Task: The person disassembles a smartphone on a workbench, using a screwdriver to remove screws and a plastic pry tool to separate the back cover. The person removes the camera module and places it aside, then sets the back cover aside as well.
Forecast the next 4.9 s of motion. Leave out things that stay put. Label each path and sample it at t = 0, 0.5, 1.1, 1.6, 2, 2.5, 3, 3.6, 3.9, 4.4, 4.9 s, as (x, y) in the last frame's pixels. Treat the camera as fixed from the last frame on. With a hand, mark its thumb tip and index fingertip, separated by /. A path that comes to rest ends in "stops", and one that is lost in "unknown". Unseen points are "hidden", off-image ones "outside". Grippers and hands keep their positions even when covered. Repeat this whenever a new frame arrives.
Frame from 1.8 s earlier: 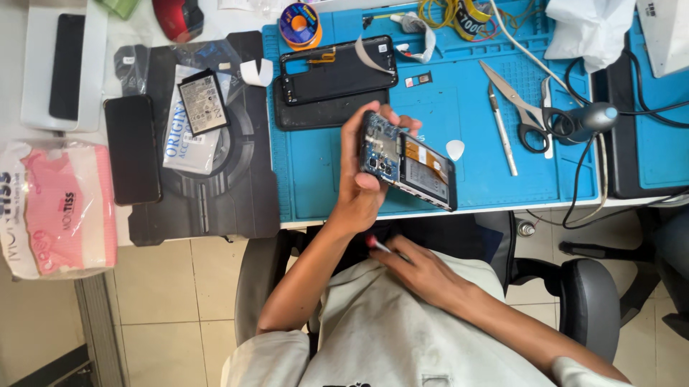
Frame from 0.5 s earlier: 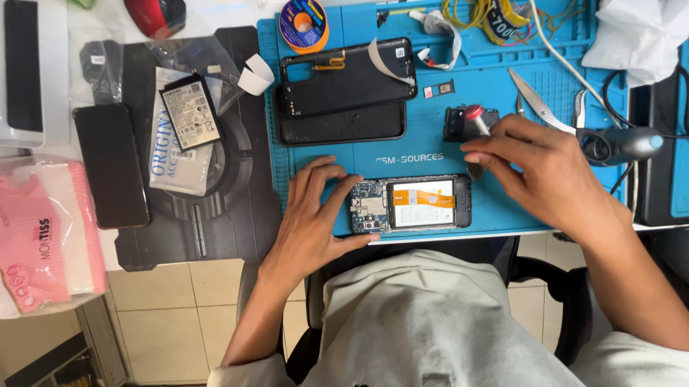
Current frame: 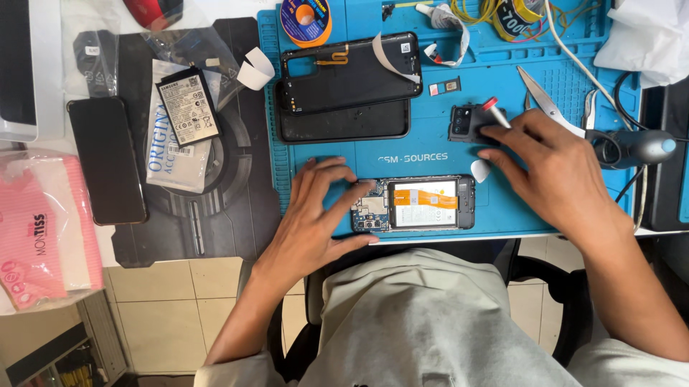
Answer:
red-capped screwdriver: (500, 116) (516, 101) (415, 5) outside outside (478, 172) (465, 177) (467, 175) (462, 172) stops
dark phone back cover: (351, 73) (351, 73) (352, 66) (351, 63) (355, 63) (407, 143) (417, 191) (421, 181) (416, 179) stops
white paper strip: (388, 61) (388, 61) (383, 44) (392, 8) (393, 21) (395, 54) (395, 54) (395, 54) (395, 54) hidden hidden
left hand: (374, 246)/(369, 189) (376, 243)/(374, 212) (321, 116)/(297, 21) (318, 108)/(290, 9) (325, 115)/outside (324, 175)/(333, 148) (342, 204)/(350, 195) (381, 227)/(372, 221) (386, 224)/(377, 215) stops
right hand: (486, 155)/(487, 130) (505, 132)/(502, 112) (393, 67)/(405, 40) (404, 19)/outside (386, 51)/(388, 25) (446, 167)/(461, 171) (440, 244)/(431, 186) (437, 219)/(431, 177) (433, 219)/(427, 176) stops

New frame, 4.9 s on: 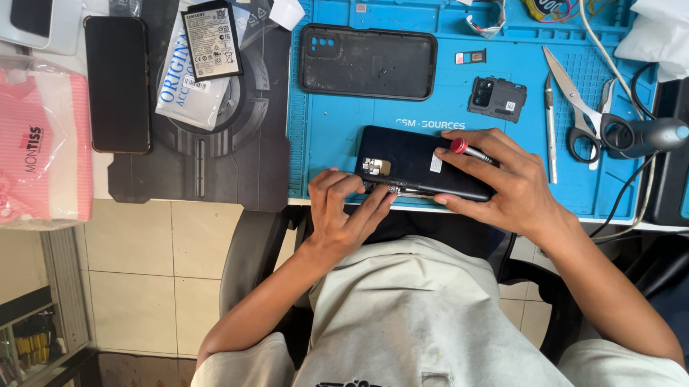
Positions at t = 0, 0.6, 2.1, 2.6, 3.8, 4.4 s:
left hand: (393, 194)/(387, 188) (392, 194)/(388, 188) (392, 195)/(389, 190) (381, 192)/(391, 177) (383, 210)/(388, 187) (378, 204)/(385, 182)

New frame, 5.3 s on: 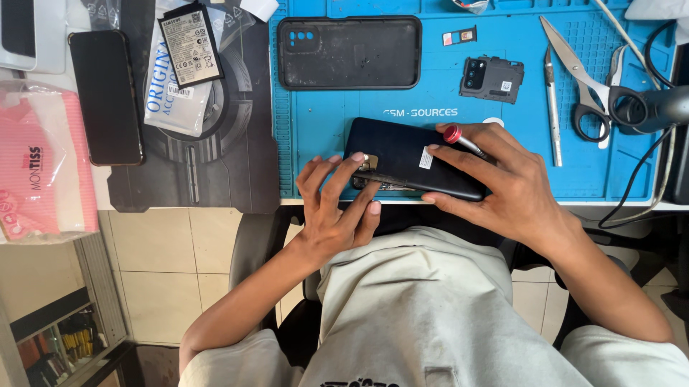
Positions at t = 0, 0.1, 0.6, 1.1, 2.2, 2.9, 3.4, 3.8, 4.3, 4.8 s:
red-capped screwdriver: (467, 143) (467, 143) (465, 143) (464, 138) (466, 146) (532, 144) (536, 72) (516, 72) (486, 71) (486, 71)
black camera module cover: (491, 78) (491, 78) (491, 78) (491, 78) (491, 78) (491, 78) (491, 78) (481, 77) (453, 97) (367, 167)
dark phone back cover: (416, 158) (415, 158) (414, 159) (414, 154) (417, 165) (422, 182) (425, 204) (420, 205) (413, 211) (421, 214)
left hand: (375, 200)/(376, 181) (375, 200)/(376, 181) (375, 199)/(378, 183) (382, 199)/(379, 180) (369, 201)/(366, 156) (366, 204)/(379, 167) (371, 208)/(385, 213) (375, 206)/(382, 222) stops
right hand: (428, 201)/(434, 149) (428, 201)/(434, 149) (428, 202)/(433, 150) (427, 193)/(434, 146) (434, 199)/(430, 152) (491, 173)/(498, 144) (534, 128)/(534, 94) (494, 108)/(504, 58) (468, 122)/(463, 70) (420, 148)/(346, 148)

